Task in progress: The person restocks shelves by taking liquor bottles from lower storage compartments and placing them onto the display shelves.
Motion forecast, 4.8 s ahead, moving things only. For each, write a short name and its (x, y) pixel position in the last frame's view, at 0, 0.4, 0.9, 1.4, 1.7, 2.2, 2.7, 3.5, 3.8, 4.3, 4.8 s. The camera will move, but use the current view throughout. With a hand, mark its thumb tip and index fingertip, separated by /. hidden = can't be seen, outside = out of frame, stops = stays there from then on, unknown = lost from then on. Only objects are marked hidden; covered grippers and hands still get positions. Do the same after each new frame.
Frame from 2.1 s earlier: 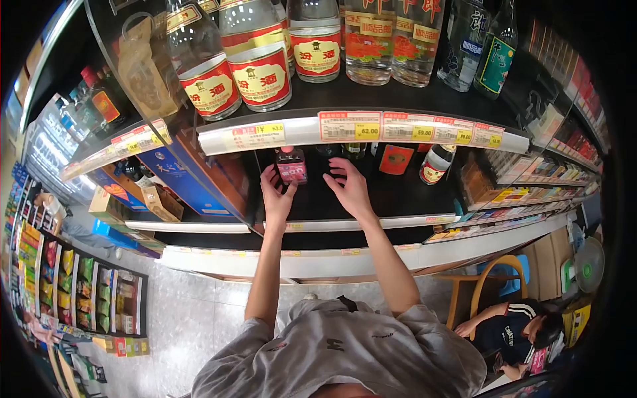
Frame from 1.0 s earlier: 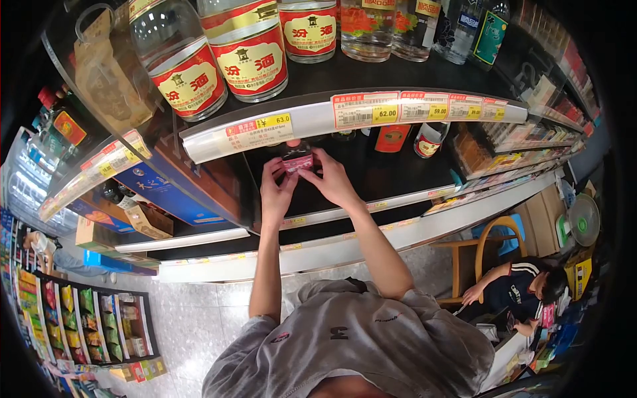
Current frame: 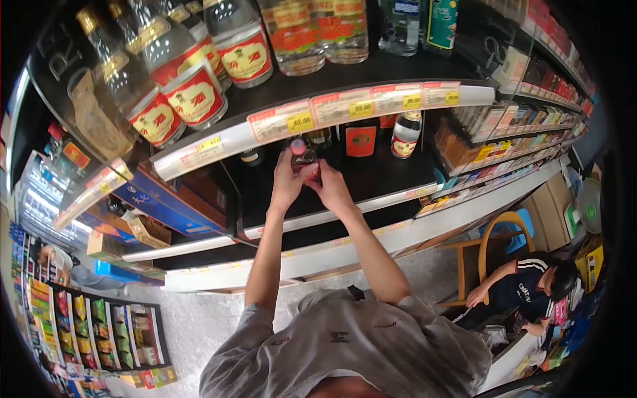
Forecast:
small dark bottle with pink label: (305, 163) (267, 175) (273, 202) (305, 259) (299, 239) hidden hidden hidden hidden hidden (291, 224)
left hand: (314, 165)/(303, 151) (273, 171)/(260, 160) (284, 209)/(268, 192) (310, 267)/(306, 254) (303, 243)/(299, 233) (296, 230)/(292, 221) (300, 230)/(296, 223) (290, 223)/(286, 216) (289, 226)/(281, 218) (344, 310)/(344, 306) (333, 323)/(330, 325)
right hand: (309, 179)/(314, 169) (276, 187)/(279, 173) (285, 218)/(288, 199) (315, 266)/(317, 251) (307, 241)/(305, 229) (292, 223)/(289, 223) (295, 219)/(293, 219) (294, 230)/(297, 219) (333, 254)/(334, 242) (383, 315)/(387, 311) (377, 318)/(385, 316)

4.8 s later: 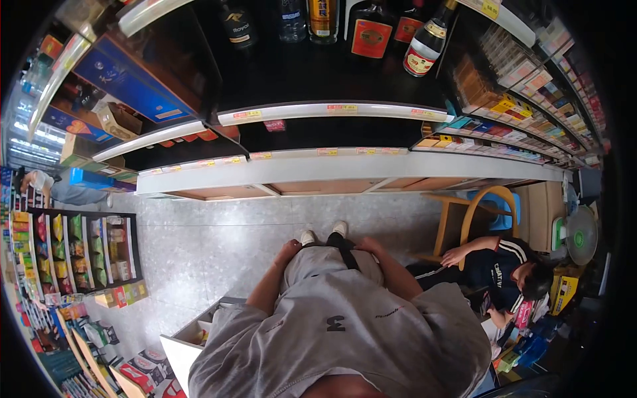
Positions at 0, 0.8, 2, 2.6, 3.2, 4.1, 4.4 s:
left hand: (302, 243)/(300, 245) (303, 240)/(305, 240) (317, 109)/(314, 104) (318, 115)/(315, 109) (322, 143)/(328, 124) (320, 110)/(317, 108) (324, 113)/(321, 111)
right hand: (349, 248)/(358, 247) (347, 232)/(353, 233) unknown

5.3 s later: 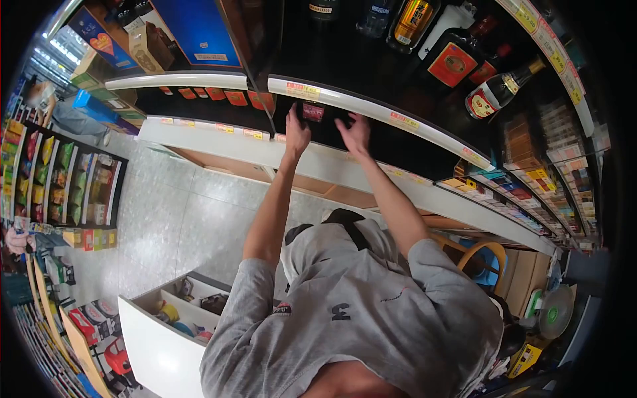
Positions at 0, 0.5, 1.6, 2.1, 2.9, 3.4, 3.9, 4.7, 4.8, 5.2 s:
small dark bottle with pink label: (314, 111) (324, 115) (354, 127) (355, 133) stops
left hand: (303, 125)/(294, 102) (321, 124)/(312, 100) (342, 137)/(343, 118) (350, 143)/(350, 127) (384, 153)/(390, 150) (398, 54)/(406, 45) (367, 27)/(367, 23) (371, 31)/(369, 28) (371, 32)/(365, 26) (378, 39)/(374, 34)
right hand: (337, 120)/(350, 111) (327, 115)/(335, 101) (357, 127)/(361, 114) (364, 132)/(369, 119) (368, 192)/(365, 173) (434, 16)/(434, 1) outside outside stops

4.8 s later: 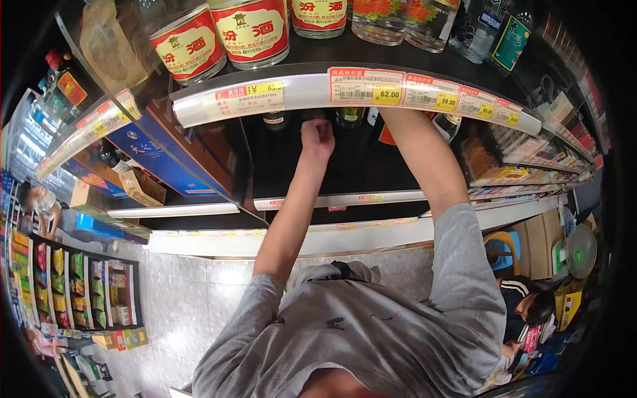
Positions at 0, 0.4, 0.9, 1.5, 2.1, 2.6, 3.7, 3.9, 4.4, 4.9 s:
glass bottle with shiny gold label: (349, 116) (349, 116) (351, 115) (350, 115) (344, 127) (371, 227) (290, 219) (286, 217) (282, 211) hidden
left hand: (321, 120)/(315, 115) (329, 125)/(324, 119) (334, 125)/(339, 124) (330, 119)/(334, 120) (325, 117)/(346, 110) (328, 205)/(339, 187) (277, 213)/(291, 203) (277, 211)/(289, 200) (275, 202)/(287, 191) (274, 194)/(284, 187)
right hand: (338, 78)/(340, 67) (341, 75)/(343, 64) (372, 82)/(374, 69) (363, 89)/(365, 74) (359, 151)/(347, 137) (402, 264)/(407, 250) (291, 236)/(292, 229) (287, 231)/(288, 224) (281, 216)/(283, 205) (281, 191)/(285, 180)

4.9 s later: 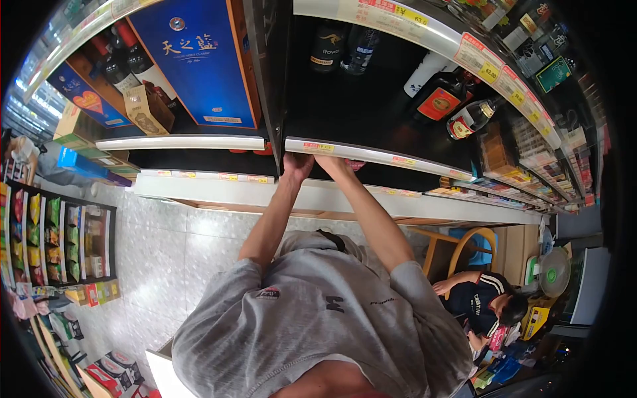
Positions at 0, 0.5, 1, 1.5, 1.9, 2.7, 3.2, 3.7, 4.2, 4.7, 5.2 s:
clear Fenjiu bottle with red and cream label and gold cap: (473, 118) (473, 118) (473, 118) (473, 118) (473, 118) (473, 118) (474, 125) (480, 126) (480, 127) (479, 129) (470, 135)
left hand: (288, 141)/(301, 135) (288, 150)/(302, 144) (297, 164)/(308, 159) (320, 194)/(330, 192) (354, 203)/(361, 201) (405, 204)/(407, 202) (430, 201)/(435, 198) (502, 156)/(509, 128) (496, 107)/(490, 101) (496, 126)/(492, 116) (475, 152)/(479, 140)
right hand: (306, 137)/(310, 127) (300, 137)/(307, 126) (302, 144)/(310, 137) (335, 186)/(337, 169) (367, 233)/(365, 223) (472, 141)/(491, 134) (466, 116)/(479, 111) (470, 119)/(484, 111) (468, 122)/(485, 111) (458, 137)/(469, 118) (458, 140)/(470, 118)

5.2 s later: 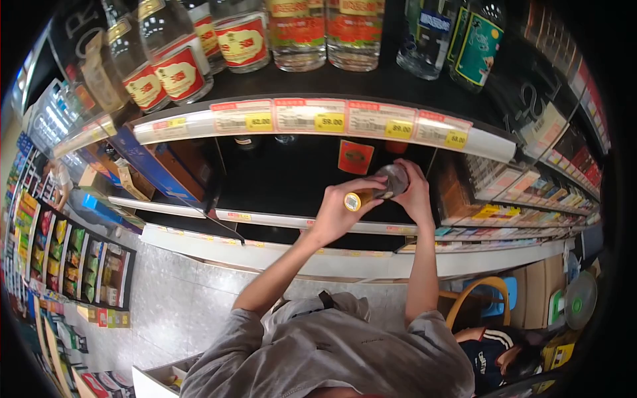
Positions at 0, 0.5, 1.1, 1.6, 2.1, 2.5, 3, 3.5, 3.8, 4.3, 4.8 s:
clear Fenjiu bottle with red and cream label and gold cap: (386, 183) (324, 262) (129, 15) (180, 19) (197, 29) (204, 24) (203, 28) (199, 29) (194, 31) (182, 35) (173, 40)
left hand: (379, 203)/(382, 187) (224, 359)/(181, 334) unknown
right hand: (389, 190)/(398, 161) (375, 227)/(397, 179) (191, 50)/outside (193, 68)/(245, 27) (201, 78)/(244, 46) (201, 78)/(253, 56) (195, 81)/(245, 54) (200, 79)/(256, 69) (193, 81)/(254, 73) (183, 86)/(251, 61) (222, 291)/(223, 222)

